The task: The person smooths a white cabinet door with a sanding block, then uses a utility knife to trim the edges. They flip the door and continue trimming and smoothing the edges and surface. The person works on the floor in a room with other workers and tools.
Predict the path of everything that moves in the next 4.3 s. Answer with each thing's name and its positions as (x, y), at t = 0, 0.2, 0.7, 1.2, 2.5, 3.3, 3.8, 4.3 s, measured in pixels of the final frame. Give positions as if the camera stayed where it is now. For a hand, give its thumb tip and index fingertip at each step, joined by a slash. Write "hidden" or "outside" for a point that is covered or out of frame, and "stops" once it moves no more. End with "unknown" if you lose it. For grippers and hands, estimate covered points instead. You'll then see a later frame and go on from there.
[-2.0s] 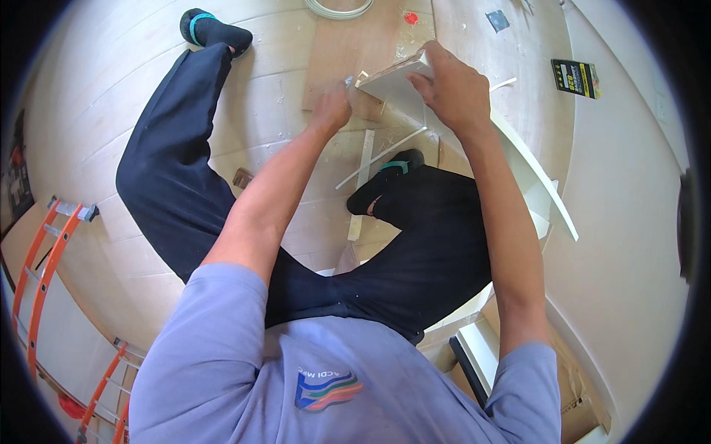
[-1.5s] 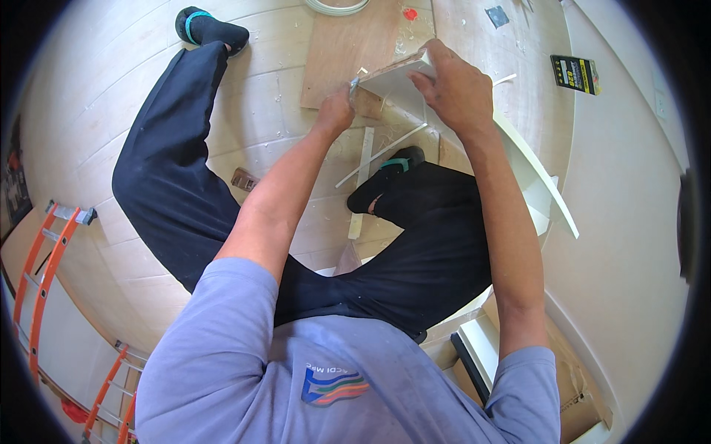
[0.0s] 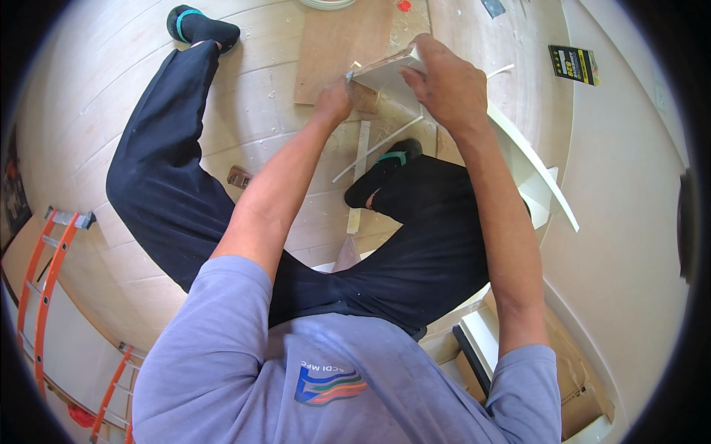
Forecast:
white cabinet door: (402, 89) (400, 90) (396, 91) (398, 91) (452, 125) hidden (435, 273) (407, 142)
utility knife: (349, 77) (349, 74) (347, 73) (349, 77) (311, 94) (321, 76) stops
left hand: (346, 89)/(346, 83) (350, 88)/(349, 84) (344, 84)/(341, 78) (347, 90)/(346, 81) (348, 89)/(342, 59) unknown
right hand: (409, 69)/(425, 57) (409, 70)/(423, 56) (408, 73)/(422, 59) (408, 75)/(423, 62) (512, 181)/(520, 165) unknown

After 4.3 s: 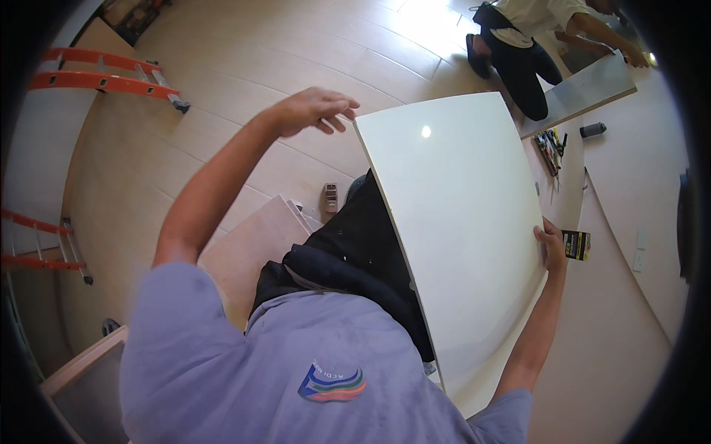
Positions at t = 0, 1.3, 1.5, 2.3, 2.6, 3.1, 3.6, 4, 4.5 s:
white cabinet door: (467, 222) (469, 255) (473, 247) (474, 226) (475, 215) (481, 195) (447, 211) (457, 219) (457, 209)
left hand: (350, 100)/(357, 108) (369, 102)/(367, 93) (376, 112)/(372, 102) (376, 119)/(374, 119) (375, 106)/(374, 107) (405, 127)/(411, 122) (433, 149)/(434, 127) (436, 155)/(429, 118) (421, 138)/(430, 126)
right hand: (536, 229)/(531, 215) (403, 253)/(400, 226) (406, 247)/(402, 220) (404, 235)/(402, 206) (403, 235)/(405, 207) (435, 165)/(436, 138) (440, 139)/(441, 130) (441, 145)/(443, 144) (432, 135)/(437, 135)

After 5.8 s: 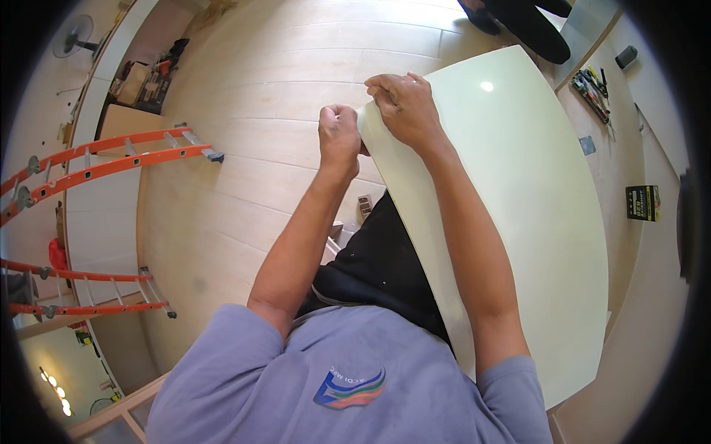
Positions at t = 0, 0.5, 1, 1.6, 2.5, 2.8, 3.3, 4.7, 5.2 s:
white cabinet door: (511, 211) (513, 218) (501, 232) (508, 231) (491, 264) (510, 297) (524, 285) (527, 298) (517, 283)
small wooden hand plane: (364, 206) (364, 206) (364, 206) (364, 206) (317, 97) (331, 32) (376, 49) (385, 63) (386, 64)
left hand: (350, 109)/(352, 109) (360, 127)/(360, 120) (365, 112)/(365, 101) (394, 116)/(397, 120) (306, 85)/(324, 78) (312, 22)/(345, 21) (362, 34)/(375, 26) (368, 50)/(379, 32) (368, 52)/(381, 31)
right hand: (378, 91)/(370, 87) (380, 97)/(375, 88) (430, 297)/(432, 260) (445, 271)/(439, 224) (447, 396)/(482, 385) (469, 415)/(489, 417) (525, 405)/(535, 404) (584, 362)/(593, 369) (584, 339)/(597, 334)

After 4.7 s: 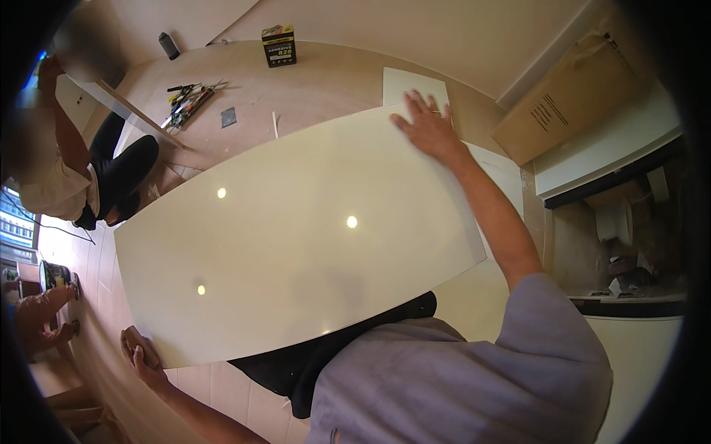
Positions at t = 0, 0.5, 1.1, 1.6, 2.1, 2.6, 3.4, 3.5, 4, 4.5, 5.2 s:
white cabinet door: (306, 233) (294, 245) (287, 241) (243, 266) (224, 267) (241, 258) (278, 269) (308, 251) (318, 236) (285, 225) (277, 216)
small wooden hand plane: (140, 346) (139, 348) (141, 347) (134, 360) (114, 373) (135, 371) (192, 396) (205, 398) (214, 407) (217, 412) (203, 397)
left hand: (136, 348)/(125, 333) (137, 350)/(124, 333) (139, 348)/(126, 330) (144, 349)/(128, 330) (154, 347)/(129, 323) (174, 355)/(146, 327) (209, 384)/(185, 369) (202, 392)/(182, 377) (191, 392)/(177, 377) (202, 406)/(186, 397) (201, 402)/(183, 393)
right hand: (393, 119)/(407, 97) (363, 131)/(361, 111) (373, 88)/(374, 89) (349, 158)/(348, 128) (133, 207)/(131, 194) (132, 228)/(137, 222) (468, 171)/(475, 147) (489, 179)/(497, 167) (475, 167)/(473, 168) (400, 115)/(403, 120) (301, 65)/(303, 66)

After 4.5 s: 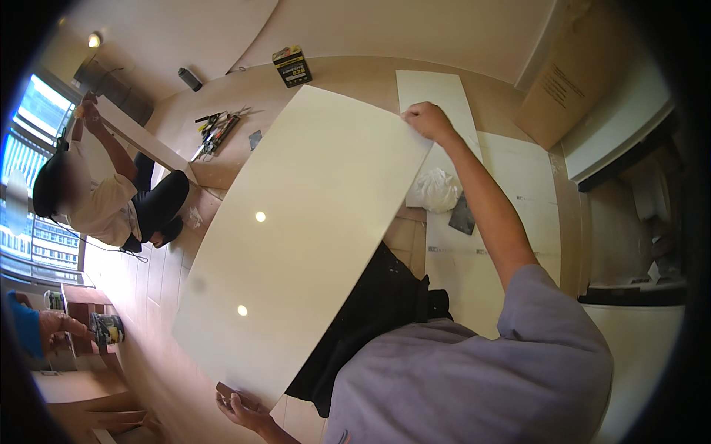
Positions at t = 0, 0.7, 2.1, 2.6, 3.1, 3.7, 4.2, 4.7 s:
white cabinet door: (300, 233) (296, 226) (315, 226) (323, 224) (321, 220) (316, 243) (318, 252) (301, 226)
small wooden hand plane: (238, 397) (233, 392) (232, 398) (233, 392) (234, 392) (233, 390) (238, 390) (371, 214)
left hand: (230, 396)/(218, 389) (230, 392)/(216, 385) (231, 397)/(217, 391) (228, 391)/(216, 382) (230, 392)/(219, 383) (227, 393)/(217, 384) (231, 390)/(221, 378) (379, 225)/(354, 190)
right hand: (402, 117)/(407, 121) (306, 84)/(309, 85) (431, 119)/(436, 112) (432, 152)/(440, 141) (441, 140)/(436, 149) (388, 221)/(388, 207) (416, 165)/(412, 162) (411, 149)/(410, 143)

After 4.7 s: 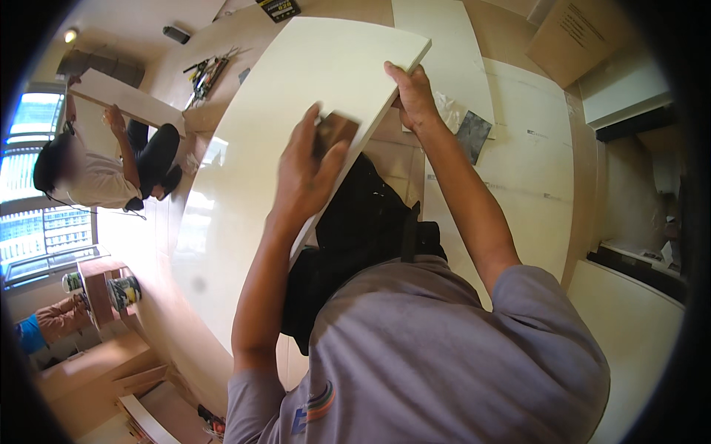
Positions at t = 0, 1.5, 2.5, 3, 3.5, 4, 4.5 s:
white cabinet door: (272, 155) (282, 187) (299, 178) (300, 178) (295, 190) (294, 198) (310, 195)
small wooden hand plane: (333, 133) (376, 132) (303, 254) (301, 261) (381, 152) (328, 233) (291, 309)
left hand: (341, 145)/(314, 110) (382, 154)/(365, 122) (309, 269)/(289, 241) (309, 276)/(287, 245) (377, 173)/(368, 149) (329, 248)/(318, 220) (292, 320)/(279, 295)
right hand: (388, 64)/(390, 59) (413, 41)/(406, 44) (432, 32)/(424, 34) (425, 41)/(418, 44) (416, 55)/(407, 61) (409, 54)/(402, 58) (422, 47)/(416, 49)

